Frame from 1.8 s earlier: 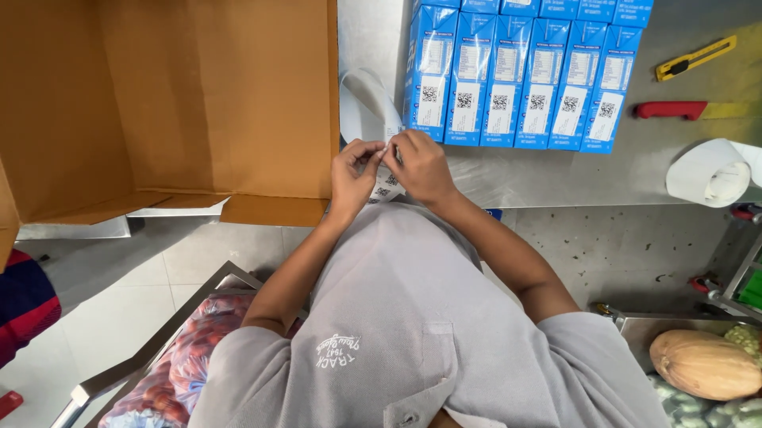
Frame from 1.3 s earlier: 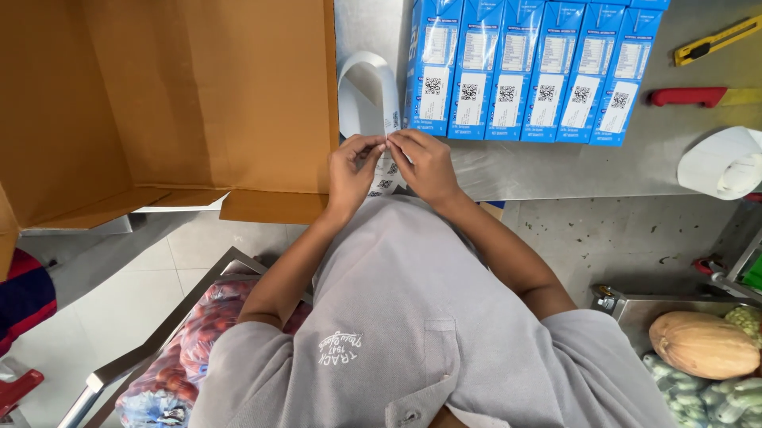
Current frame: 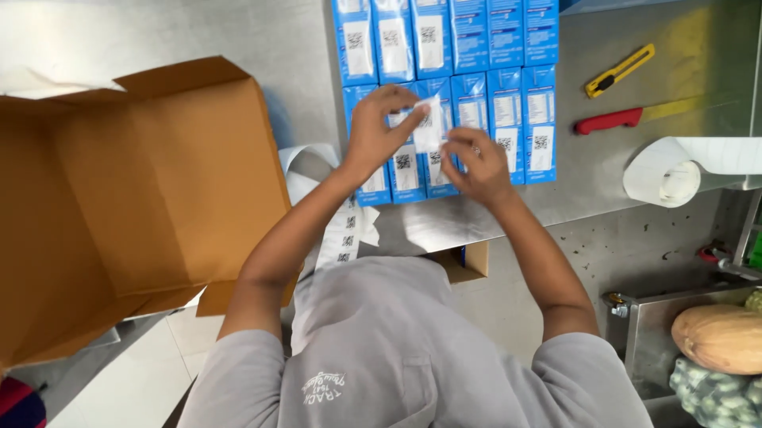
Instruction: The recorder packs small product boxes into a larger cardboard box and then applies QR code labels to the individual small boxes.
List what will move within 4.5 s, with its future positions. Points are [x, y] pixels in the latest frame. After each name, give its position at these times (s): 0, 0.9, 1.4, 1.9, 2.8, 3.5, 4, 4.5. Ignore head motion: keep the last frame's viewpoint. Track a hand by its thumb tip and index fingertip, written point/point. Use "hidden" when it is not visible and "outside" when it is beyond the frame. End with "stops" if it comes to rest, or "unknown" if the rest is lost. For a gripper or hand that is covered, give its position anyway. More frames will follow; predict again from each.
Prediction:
long white strip of QR labels: [345, 226] [345, 226] [370, 202] [376, 211] [369, 217] [369, 217] [369, 217] [393, 194]
white QR code sticker: [429, 124] [503, 15] stops
white QR code sticker: hidden hidden hidden [366, 181] [465, 111] outside outside outside
left hand: [425, 109]/[421, 107] [409, 37]/[400, 7] [363, 205]/[349, 180] [363, 198]/[362, 189] [436, 126]/[440, 127] outside outside [399, 175]/[366, 147]
right hand: [447, 150]/[449, 145] [460, 75]/[467, 35] [401, 123]/[407, 100] [369, 202]/[367, 193] [487, 129]/[485, 124] [567, 21]/[572, 14] [534, 46]/[538, 12] [478, 58]/[495, 21]

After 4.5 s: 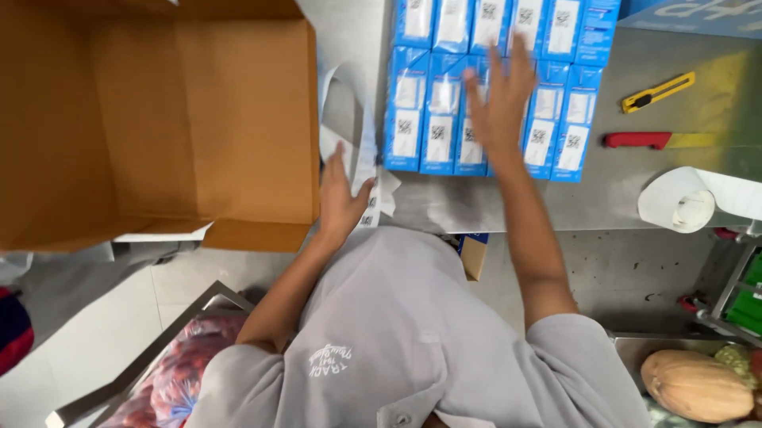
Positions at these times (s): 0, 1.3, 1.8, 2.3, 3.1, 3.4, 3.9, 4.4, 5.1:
long white strip of QR labels: [368, 196] [365, 178] [393, 188] [393, 188] [393, 188] [401, 194] [361, 208] [356, 191] [381, 224]
white QR code sticker: hidden [500, 96] [591, 83] [640, 6] [630, 35] [604, 33] stops
left hand: [371, 177]/[343, 143] [378, 161]/[374, 147] [563, 73]/[556, 76] [598, 22]/[602, 6] [562, 40]/[560, 23] [416, 184]/[414, 170] [361, 189]/[340, 163] [335, 164]/[340, 144] [366, 226]/[378, 215]
right hand: [467, 77]/[489, 45] [508, 98]/[503, 99] [559, 128]/[568, 123] [609, 57]/[619, 50] [576, 66]/[590, 33] [550, 74]/[578, 55] [389, 226]/[392, 216] [358, 235]/[356, 224] [369, 273]/[362, 234]

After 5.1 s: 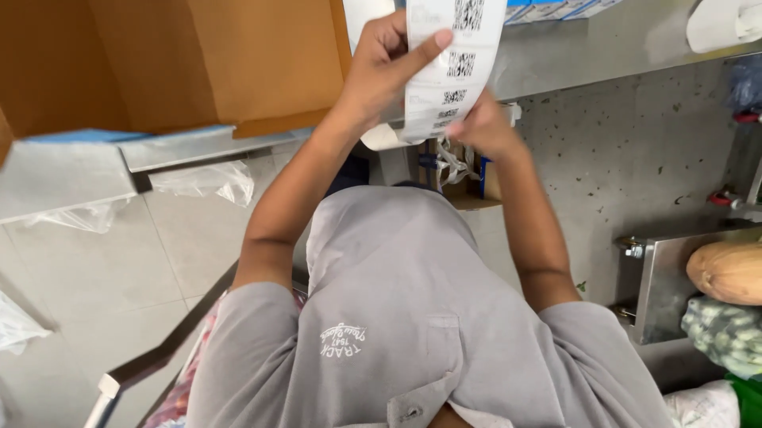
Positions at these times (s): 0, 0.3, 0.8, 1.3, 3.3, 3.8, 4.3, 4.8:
long white strip of QR labels: [450, 65] [506, 109] [617, 188] [530, 182] hidden outside outside outside
left hand: [445, 41]/[454, 34] [438, 82]/[469, 54] [450, 212]/[446, 197] [487, 161]/[480, 148] outside outside outside outside
right hand: [442, 124]/[427, 91] [491, 144]/[482, 125] [756, 145]/[741, 129] [512, 163]/[505, 156] unknown

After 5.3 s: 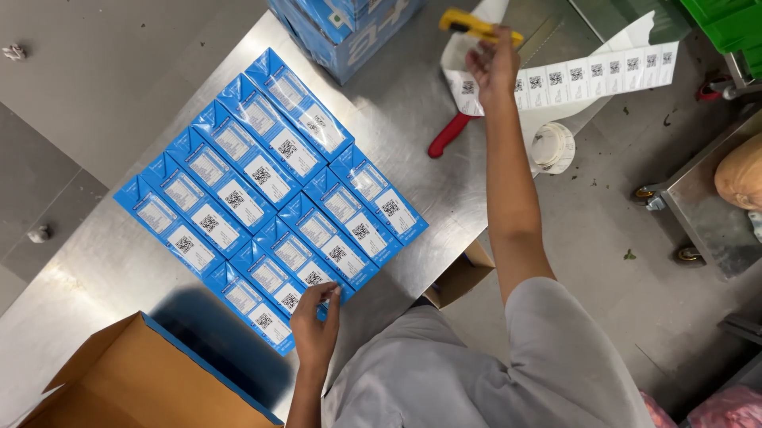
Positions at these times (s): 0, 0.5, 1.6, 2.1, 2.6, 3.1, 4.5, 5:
yellow box cutter: [479, 27] outside outside outside outside hidden hidden hidden
open brown cardboard box: [149, 383] [149, 383] [149, 383] [149, 383] [125, 381] [149, 359] [121, 382] [126, 372]
blue milk carton: [252, 308] [252, 308] [205, 255] [149, 343] [25, 418] outside outside outside
blue milk carton: [277, 287] [277, 287] [277, 287] [277, 287] [277, 287] [277, 287] hidden outside
left hand: [338, 291]/[334, 285] [325, 294]/[321, 290] outside outside outside outside outside outside
right hand: [495, 25]/[487, 34] [443, 78]/[447, 86] [181, 269]/[175, 234] [146, 357]/[120, 325] outside/[10, 414] outside unknown

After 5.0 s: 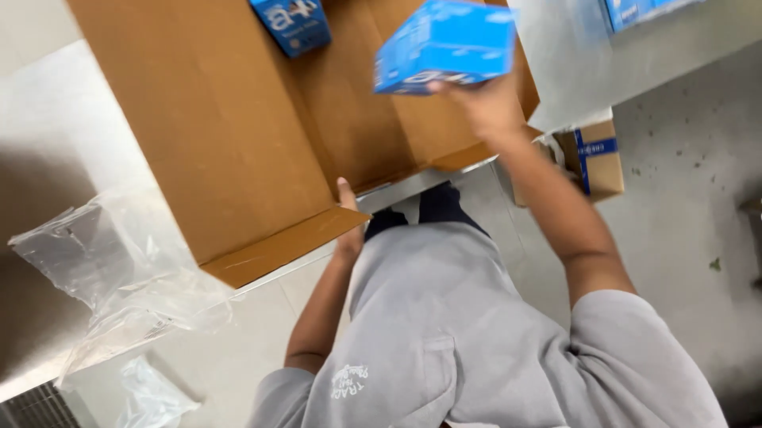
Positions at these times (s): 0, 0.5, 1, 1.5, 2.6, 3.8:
open brown cardboard box: [339, 101] [364, 103] [318, 110] [322, 112] [371, 94] [319, 111]
blue milk carton: [446, 48] [302, 37] [313, 18] stops
blue milk carton: [631, 12] [631, 12] [631, 12] outside [476, 7] [322, 64]
left hand: [340, 184]/[355, 188] [342, 188]/[349, 189] [300, 202]/[298, 192] [294, 207]/[293, 202] [332, 187]/[341, 197] [295, 196]/[295, 189]
right hand: [430, 86]/[461, 43] [307, 56]/outside outside outside [474, 23]/outside outside

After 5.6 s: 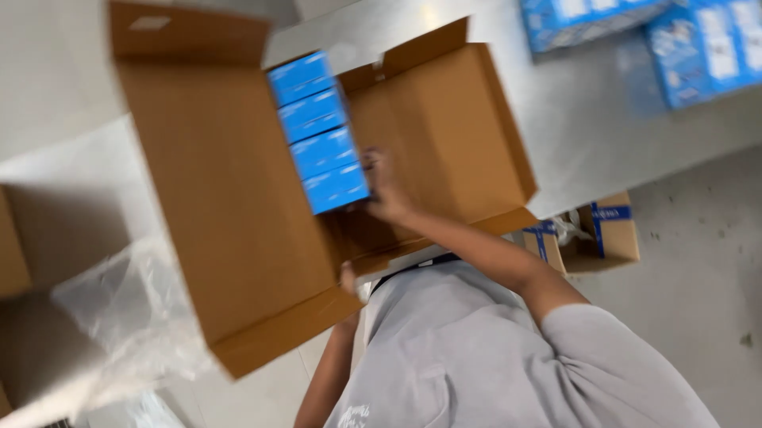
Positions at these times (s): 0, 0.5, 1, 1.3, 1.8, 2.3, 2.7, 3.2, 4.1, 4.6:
open brown cardboard box: [357, 172] [347, 183] [345, 181] [355, 177] [361, 176] [372, 171] [357, 170] [372, 160] [384, 177] [386, 181]
blue milk carton: [337, 190] [361, 186] stops
blue milk carton: [691, 57] [733, 59] [686, 50] [693, 41] [425, 228] [370, 219] [379, 214] stops
blue milk carton: [747, 38] [747, 38] [747, 38] [747, 38] [747, 38] [747, 38] [747, 38] outside [473, 211] [437, 229]
left hand: [343, 272]/[341, 263] [314, 274]/[320, 259] [323, 272]/[327, 260] [345, 275]/[341, 264] [367, 264]/[346, 261] [372, 258]/[345, 246] [342, 260]/[346, 249] [364, 260]/[362, 267] [378, 255]/[357, 248] [385, 255]/[362, 243]
right hand: [362, 197]/[369, 148] [655, 61]/[738, 38] [653, 73]/[702, 40] [653, 68]/[708, 43] [430, 225]/[428, 204] [386, 214]/[397, 184] [480, 123]/[522, 73] [735, 46]/outside [465, 222]/[460, 194] [471, 236]/[442, 208]

